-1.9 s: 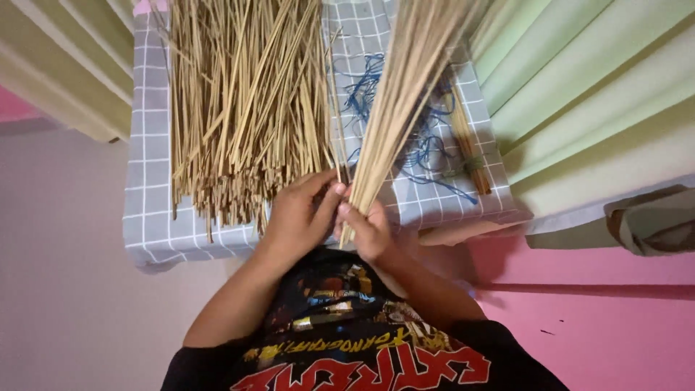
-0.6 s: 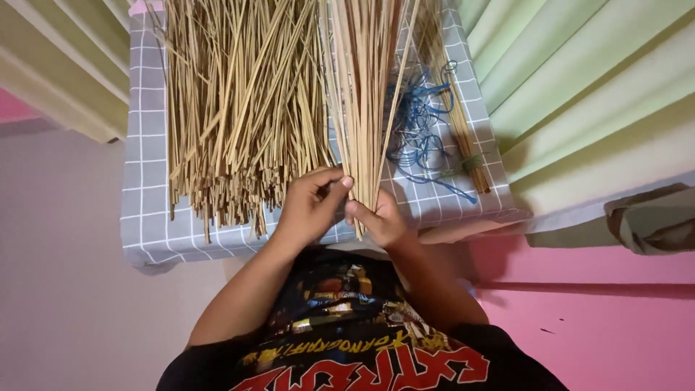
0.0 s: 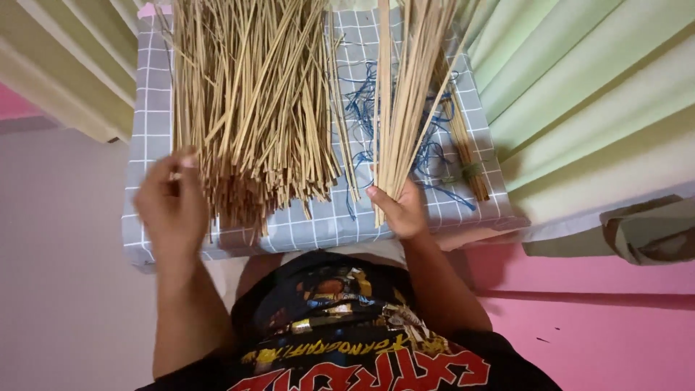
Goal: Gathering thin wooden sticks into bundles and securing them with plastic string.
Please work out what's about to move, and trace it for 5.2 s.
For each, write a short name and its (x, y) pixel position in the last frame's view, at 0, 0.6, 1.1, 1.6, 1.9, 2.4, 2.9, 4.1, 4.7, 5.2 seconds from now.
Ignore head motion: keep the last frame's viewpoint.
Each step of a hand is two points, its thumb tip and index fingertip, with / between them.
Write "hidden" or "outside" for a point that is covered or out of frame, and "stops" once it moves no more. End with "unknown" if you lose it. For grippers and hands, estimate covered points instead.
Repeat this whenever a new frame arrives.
bundle of thin wooden sticks: (410, 98) (398, 100) (396, 102) (398, 103) (396, 103) (370, 104) (400, 97) (396, 103) (356, 114) (425, 100)
thin wooden stick: (260, 100) (173, 98) (159, 103) (173, 103) hidden hidden hidden hidden hidden hidden
thin wooden stick: hidden hidden hidden hidden hidden (280, 94) (109, 79) hidden hidden hidden
thin wooden stick: hidden hidden hidden hidden hidden hidden hidden hidden (281, 109) (133, 89)
left hand: (190, 162)/(196, 153) (164, 161)/(160, 156) (169, 169)/(167, 167) (163, 165)/(159, 159) (228, 172)/(235, 175) (300, 175)/(314, 176) (132, 154)/(139, 158) (241, 173)/(245, 162) (321, 185)/(326, 195) (149, 141)/(165, 144)
right hand: (371, 189)/(374, 174) (364, 190)/(366, 182) (365, 192)/(367, 180) (366, 190)/(366, 182) (364, 188)/(367, 183) (341, 205)/(341, 199) (369, 187)/(369, 179) (362, 190)/(362, 186) (333, 208)/(335, 218) (377, 181)/(378, 174)

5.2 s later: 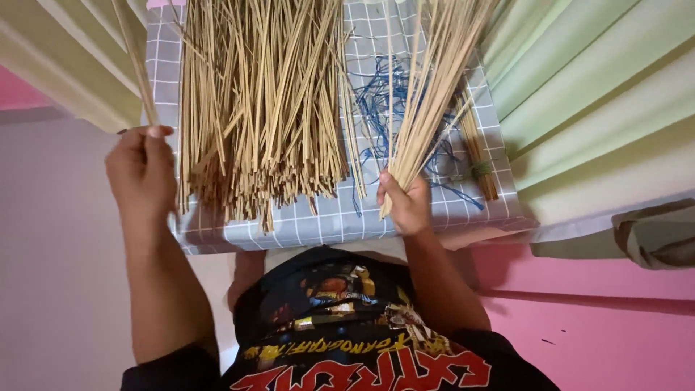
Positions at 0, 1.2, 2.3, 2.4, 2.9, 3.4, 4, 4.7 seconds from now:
bundle of thin wooden sticks: (433, 98) (420, 102) (366, 111) (364, 112) (390, 110) (448, 100) (439, 106) (437, 105)
thin wooden stick: (142, 81) (181, 95) hidden hidden hidden hidden hidden hidden
thin wooden stick: hidden hidden hidden hidden (291, 102) (118, 86) (177, 90) hidden
left hand: (158, 134)/(173, 137) (177, 139)/(177, 150) (350, 205)/(349, 197) (350, 203)/(352, 207) (314, 177)/(325, 186) (131, 144)/(139, 138) (171, 152)/(173, 149) (148, 143)/(152, 140)
right hand: (384, 178)/(384, 171) (380, 183)/(379, 177) (341, 216)/(338, 215) (337, 222)/(334, 219) (344, 207)/(342, 204) (392, 179)/(393, 172) (388, 182)/(389, 175) (387, 183)/(388, 175)

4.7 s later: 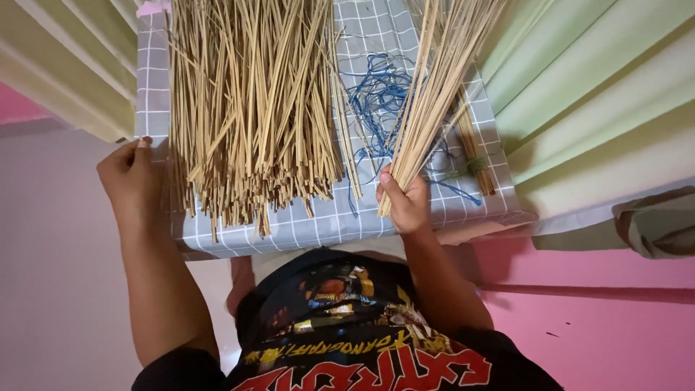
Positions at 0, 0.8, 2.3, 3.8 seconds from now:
bundle of thin wooden sticks: (432, 98) (431, 100) (353, 103) (382, 94)
left hand: (143, 146)/(147, 143) (163, 155)/(165, 157) (326, 194)/(326, 178) (224, 159)/(225, 146)
right hand: (384, 179)/(385, 171) (384, 179)/(385, 170) (324, 208)/(324, 198) (346, 182)/(349, 172)

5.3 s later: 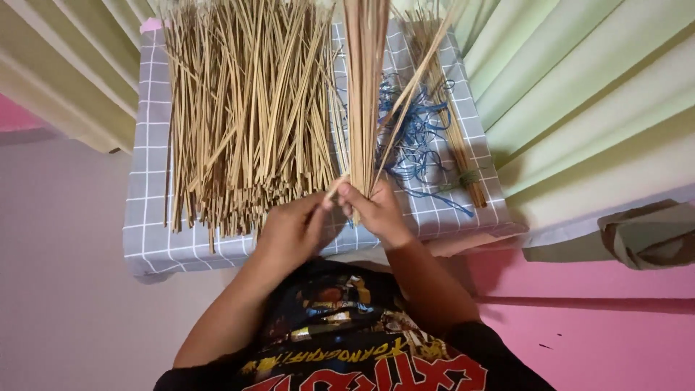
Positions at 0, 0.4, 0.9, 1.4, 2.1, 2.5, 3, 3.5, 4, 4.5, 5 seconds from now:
bundle of thin wooden sticks: (364, 103) (389, 99) (383, 106) (381, 106) (386, 107) (392, 107) (384, 107) (390, 106) (380, 105) (370, 105) (367, 112)
left hand: (322, 208)/(328, 199) (218, 155)/(215, 159) (336, 209)/(339, 204) (248, 158)/(252, 167) (333, 207)/(336, 195) (245, 156)/(244, 156) (315, 188)/(309, 182) (268, 166)/(267, 165) (273, 167)/(260, 162) (350, 222)/(342, 202) (326, 220)/(332, 200)
right hand: (340, 182)/(337, 185) (366, 172)/(359, 162) (337, 175)/(336, 174) (347, 175)/(344, 176) (341, 182)/(337, 173) (347, 173)/(342, 167) (339, 181)/(336, 176) (345, 175)/(340, 171) (342, 173)/(339, 175) (340, 178)/(339, 187) (346, 175)/(346, 188)

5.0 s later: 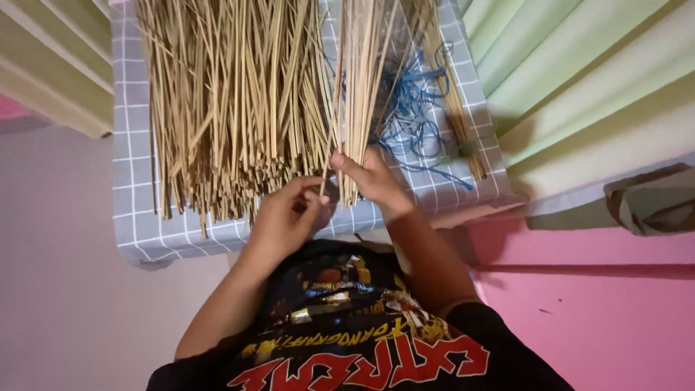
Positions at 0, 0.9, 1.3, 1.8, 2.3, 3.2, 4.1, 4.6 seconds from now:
bundle of thin wooden sticks: (358, 87) (377, 109) (356, 108) (362, 101) (346, 87) (355, 73) (352, 64) (353, 61)
left hand: (319, 204)/(325, 183) (265, 160)/(265, 157) (324, 180)/(321, 160) (220, 158)/(221, 151) (325, 184)/(320, 174) (297, 184)/(290, 152) (340, 195)/(335, 171) (333, 198)/(333, 171)
right hand: (339, 156)/(341, 169) (353, 127)/(352, 131) (329, 143)/(330, 139) (335, 129)/(335, 130) (327, 136)/(327, 144) (333, 133)/(333, 140) (330, 138)/(330, 151) (328, 142)/(324, 148)

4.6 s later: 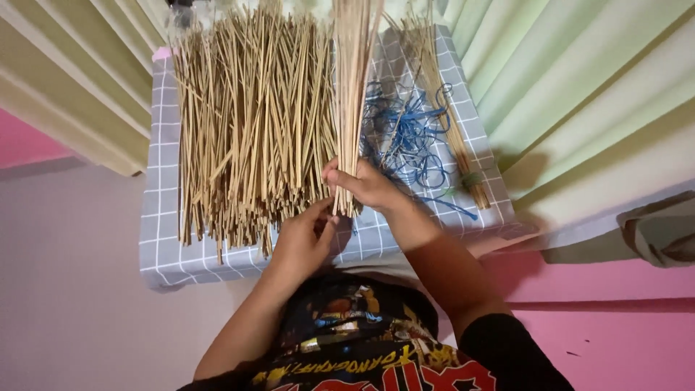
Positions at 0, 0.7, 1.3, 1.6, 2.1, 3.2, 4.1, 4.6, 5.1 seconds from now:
bundle of thin wooden sticks: (352, 98) (357, 91) (357, 87) (350, 89) (354, 91) (355, 89) (365, 87) (370, 85) (379, 74)
left hand: (334, 224)/(334, 198) (264, 207)/(268, 199) (258, 190)/(255, 181) (326, 210)/(323, 201) (297, 204)/(295, 199) (312, 200)/(310, 199) (332, 214)/(328, 203) (330, 219)/(331, 211) (254, 196)/(246, 192)
right hand: (330, 171)/(327, 176) (335, 160)/(337, 173) (331, 167)/(331, 175) (329, 180)/(329, 185) (332, 168)/(334, 185) (332, 174)/(332, 182) (335, 183)/(334, 187) (336, 182)/(335, 191) (343, 170)/(344, 186)

